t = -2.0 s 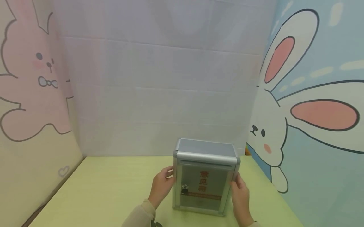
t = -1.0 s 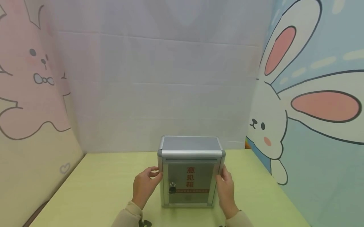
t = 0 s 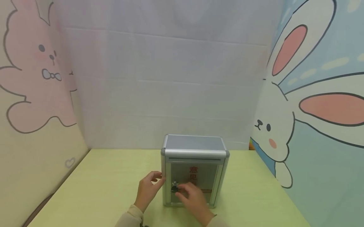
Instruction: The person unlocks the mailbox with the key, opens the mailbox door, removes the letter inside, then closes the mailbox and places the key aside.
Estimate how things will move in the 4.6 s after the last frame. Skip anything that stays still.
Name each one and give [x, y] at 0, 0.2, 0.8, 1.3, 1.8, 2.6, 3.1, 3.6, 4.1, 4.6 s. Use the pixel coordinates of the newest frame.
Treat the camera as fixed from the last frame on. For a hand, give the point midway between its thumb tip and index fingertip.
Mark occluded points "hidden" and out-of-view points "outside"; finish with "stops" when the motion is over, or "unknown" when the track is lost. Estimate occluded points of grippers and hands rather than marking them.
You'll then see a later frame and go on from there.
small keys with black head: [175, 188] [175, 188] [175, 187] [175, 187] [175, 187] [175, 186] [175, 186] [176, 188] [176, 192] [176, 195]
right hand: [175, 191] [172, 193] [173, 192] [173, 192] [173, 192] [173, 192] [174, 193] [174, 196] [174, 199] [176, 203]

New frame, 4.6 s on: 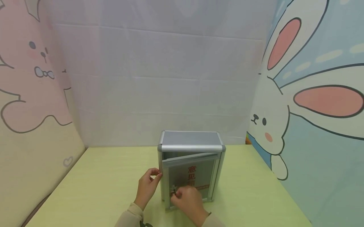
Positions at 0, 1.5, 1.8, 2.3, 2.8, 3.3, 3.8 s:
small keys with black head: [173, 191] [176, 201] [180, 204] stops
left hand: [160, 173] [159, 174] [159, 174] [158, 174] [170, 175] [176, 167] [177, 164]
right hand: [173, 198] [178, 208] [183, 212] stops

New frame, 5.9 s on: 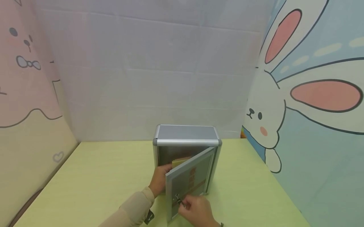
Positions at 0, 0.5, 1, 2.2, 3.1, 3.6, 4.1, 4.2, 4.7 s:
yellow and pink envelopes: hidden [175, 163] [166, 170] [152, 185] [139, 191] [136, 193] [136, 196] stops

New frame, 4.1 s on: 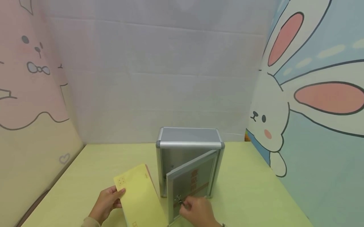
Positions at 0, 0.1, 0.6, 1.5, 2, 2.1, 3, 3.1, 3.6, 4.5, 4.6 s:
yellow and pink envelopes: [139, 197] [140, 198] [140, 198] [143, 201] [143, 201] [143, 202] [143, 203] [143, 203] [143, 205] [147, 208] [147, 208]
left hand: [126, 192] [126, 191] [127, 193] [130, 197] [131, 199] [131, 200] [130, 203] [130, 204] [127, 207] [133, 193] [138, 187]

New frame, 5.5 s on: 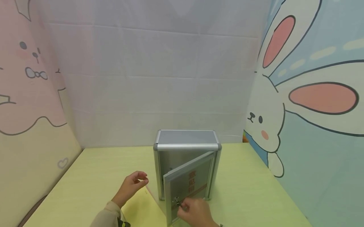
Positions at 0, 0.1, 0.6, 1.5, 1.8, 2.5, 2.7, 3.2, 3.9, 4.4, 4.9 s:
small keys with black head: [178, 203] [178, 203] [178, 203] [177, 203] [178, 202] [176, 200] [176, 200] [175, 199] [174, 198] [174, 196] [174, 194]
left hand: [147, 179] [148, 179] [151, 177] [156, 175] stops
right hand: [180, 211] [180, 211] [180, 211] [180, 210] [180, 210] [177, 208] [177, 208] [176, 206] stops

